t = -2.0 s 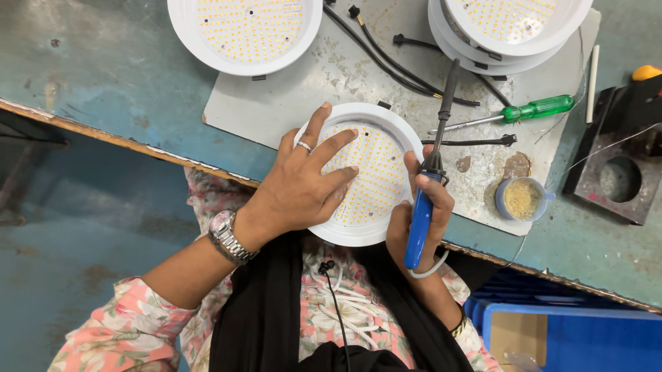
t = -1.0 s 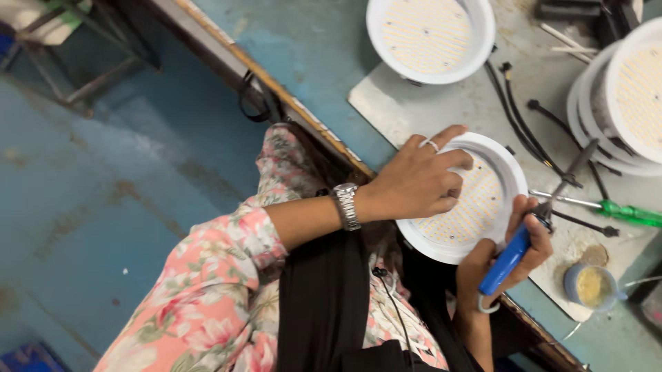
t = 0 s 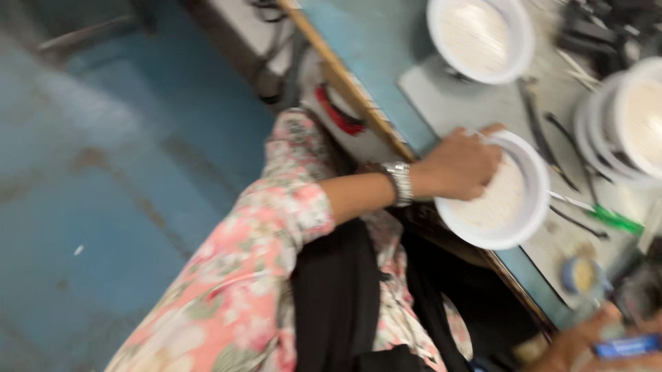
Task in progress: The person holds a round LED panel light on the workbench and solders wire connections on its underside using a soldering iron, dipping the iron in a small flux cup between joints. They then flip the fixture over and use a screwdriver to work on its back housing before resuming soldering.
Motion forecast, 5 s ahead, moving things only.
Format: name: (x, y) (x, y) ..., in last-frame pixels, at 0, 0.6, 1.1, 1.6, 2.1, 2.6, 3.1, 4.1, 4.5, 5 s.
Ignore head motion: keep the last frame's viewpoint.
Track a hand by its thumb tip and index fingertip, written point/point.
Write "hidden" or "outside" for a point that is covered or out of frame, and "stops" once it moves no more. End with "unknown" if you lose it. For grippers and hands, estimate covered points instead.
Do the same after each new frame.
round white LED panel light: (493, 190) (470, 198) (467, 201) (466, 200) (472, 200) stops
blue-handled soldering iron: (633, 346) (637, 337) (624, 331) (620, 331) (629, 345) (571, 225) (554, 206) (553, 206) (579, 231) outside
small blue flux cup: (582, 275) (582, 275) (582, 275) (577, 291) (590, 271) (520, 216) (509, 204) (506, 205) (522, 222) (601, 315)
left hand: (481, 183)/(479, 177) (458, 195)/(454, 194) (457, 198)/(451, 196) (456, 199)/(452, 196) (460, 199)/(457, 194) (467, 201)/(462, 195) (465, 202)/(463, 197) (467, 200)/(464, 195) (468, 199)/(463, 195) (463, 198)/(456, 196)
right hand: (601, 303)/outside (553, 295)/(623, 327) (533, 295)/(607, 325) (535, 298)/(610, 325) (527, 288)/(632, 316) (483, 242)/(555, 226) (475, 230)/(537, 211) (477, 227)/(534, 210) (490, 245)/(560, 236) (566, 318)/(648, 362)

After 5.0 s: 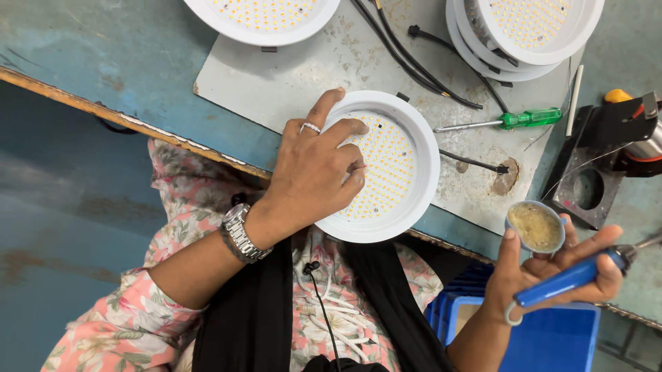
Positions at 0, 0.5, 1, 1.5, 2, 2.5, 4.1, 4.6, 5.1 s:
blue-handled soldering iron: (595, 267) (593, 261) (536, 221) (518, 188) (507, 190) (516, 196) hidden hidden hidden
right hand: (509, 232)/(586, 259) (566, 275)/(609, 264) (524, 203)/(522, 201) (485, 169)/(479, 167) (466, 170)/(464, 168) (474, 174)/(472, 174) unknown

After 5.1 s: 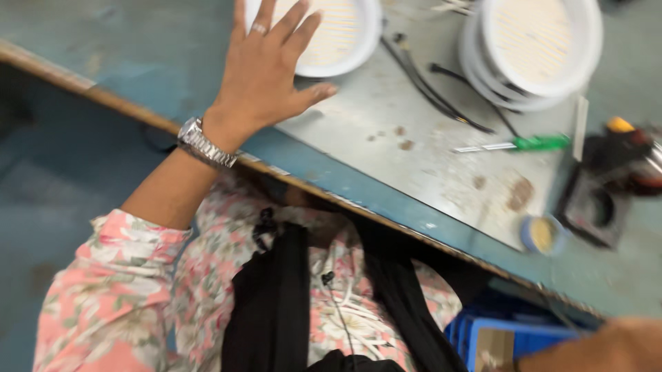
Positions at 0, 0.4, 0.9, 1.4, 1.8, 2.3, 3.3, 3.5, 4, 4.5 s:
round white LED panel light: (323, 27) (356, 23) (254, 97) (264, 264) (257, 266) (293, 245) (320, 224) (313, 221) (321, 262) (333, 250)
green-handled screwdriver: (517, 145) (517, 145) (517, 145) (523, 142) (551, 205) (386, 266) (404, 270) (407, 259) (410, 268) (439, 252)
left hand: (332, 91)/(315, 18) (319, 73)/(320, 35) (166, 138)/(186, 65) (307, 242)/(313, 202) (314, 251)/(317, 234) (312, 253)/(314, 239) (321, 274)/(317, 275) (322, 273)/(322, 270) (360, 262)/(367, 226) (381, 232)/(399, 194)
right hand: outside outside (661, 232)/outside (548, 149)/(535, 128) (538, 184)/(548, 156) (414, 275)/(392, 243) (427, 291)/(405, 256) (440, 286)/(408, 252) (426, 273)/(421, 244) (460, 241)/(447, 212)

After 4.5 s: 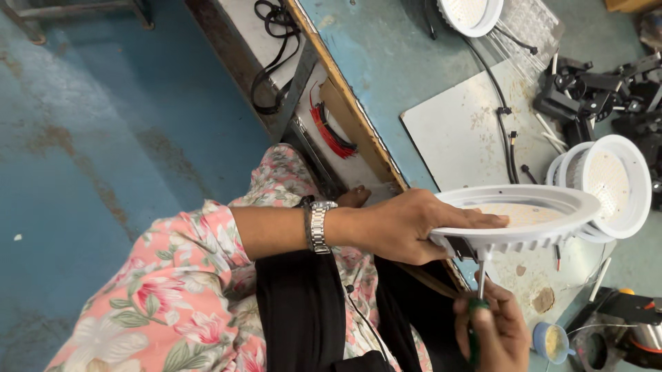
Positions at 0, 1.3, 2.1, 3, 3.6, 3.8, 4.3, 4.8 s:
round white LED panel light: (512, 215) (421, 163) (420, 190) (429, 204) (434, 208) (436, 210) stops
green-handled screwdriver: (479, 302) (480, 220) stops
black cable with grommet: (506, 150) (492, 155) (485, 267) (461, 274) (464, 265) (463, 266) (460, 267) (468, 267)
left hand: (449, 256)/(506, 226) (392, 203)/(400, 184) (397, 221)/(404, 212) (402, 245)/(402, 238) (410, 248)/(405, 245) (412, 252)/(407, 248) (407, 257)/(407, 250) (406, 256)/(405, 250)
right hand: (486, 308)/(482, 281) (493, 198)/(498, 198) (469, 269)/(484, 245) (438, 261)/(432, 253) (437, 249)/(440, 248) (437, 248)/(439, 247) (434, 249)/(436, 249) (440, 246)/(445, 247)

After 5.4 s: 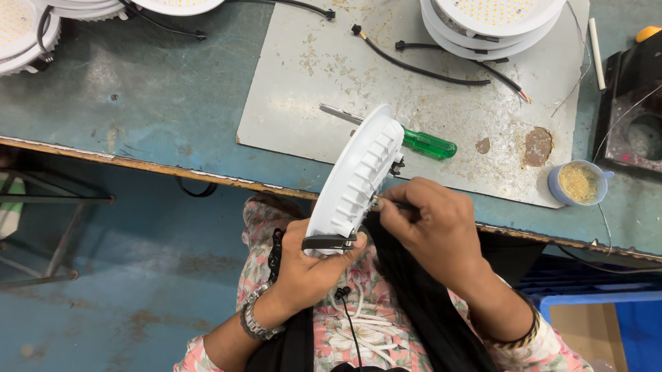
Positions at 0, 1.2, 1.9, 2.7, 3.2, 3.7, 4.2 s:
round white LED panel light: (356, 179) (432, 202) (424, 208) (419, 204) (391, 179) (395, 182) (392, 185)
left hand: (361, 242)/(358, 234) (408, 271)/(441, 256) (403, 273)/(437, 257) (395, 265)/(429, 248) (385, 235)/(415, 212) (392, 232)/(417, 213) (392, 243)/(410, 221)
right hand: (383, 203)/(390, 199) (456, 214)/(422, 204) (464, 212)/(420, 199) (452, 207)/(404, 196) (494, 206)/(488, 198) (402, 185)/(395, 179) (402, 184)/(398, 179)

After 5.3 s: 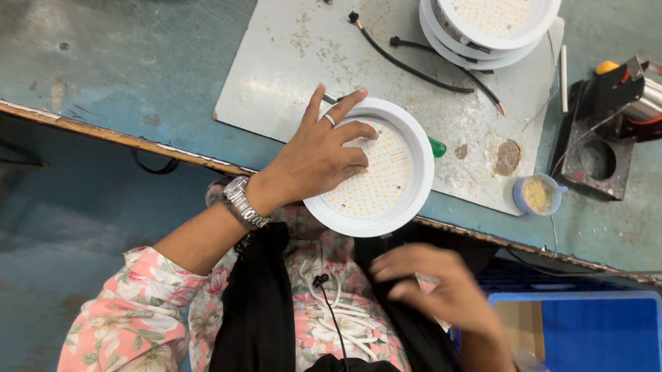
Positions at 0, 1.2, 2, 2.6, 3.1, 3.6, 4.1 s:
round white LED panel light: (366, 167) (362, 155) (374, 168) stops
left hand: (361, 173)/(356, 169) (360, 155)/(354, 145) (358, 174)/(364, 169) (364, 166)/(363, 169) (364, 167)/(364, 162) (365, 165)/(370, 162) (372, 166)/(371, 157)
right hand: (393, 287)/(385, 270) (412, 184)/(432, 148) (409, 195)/(416, 159) (417, 193)/(416, 154) stops

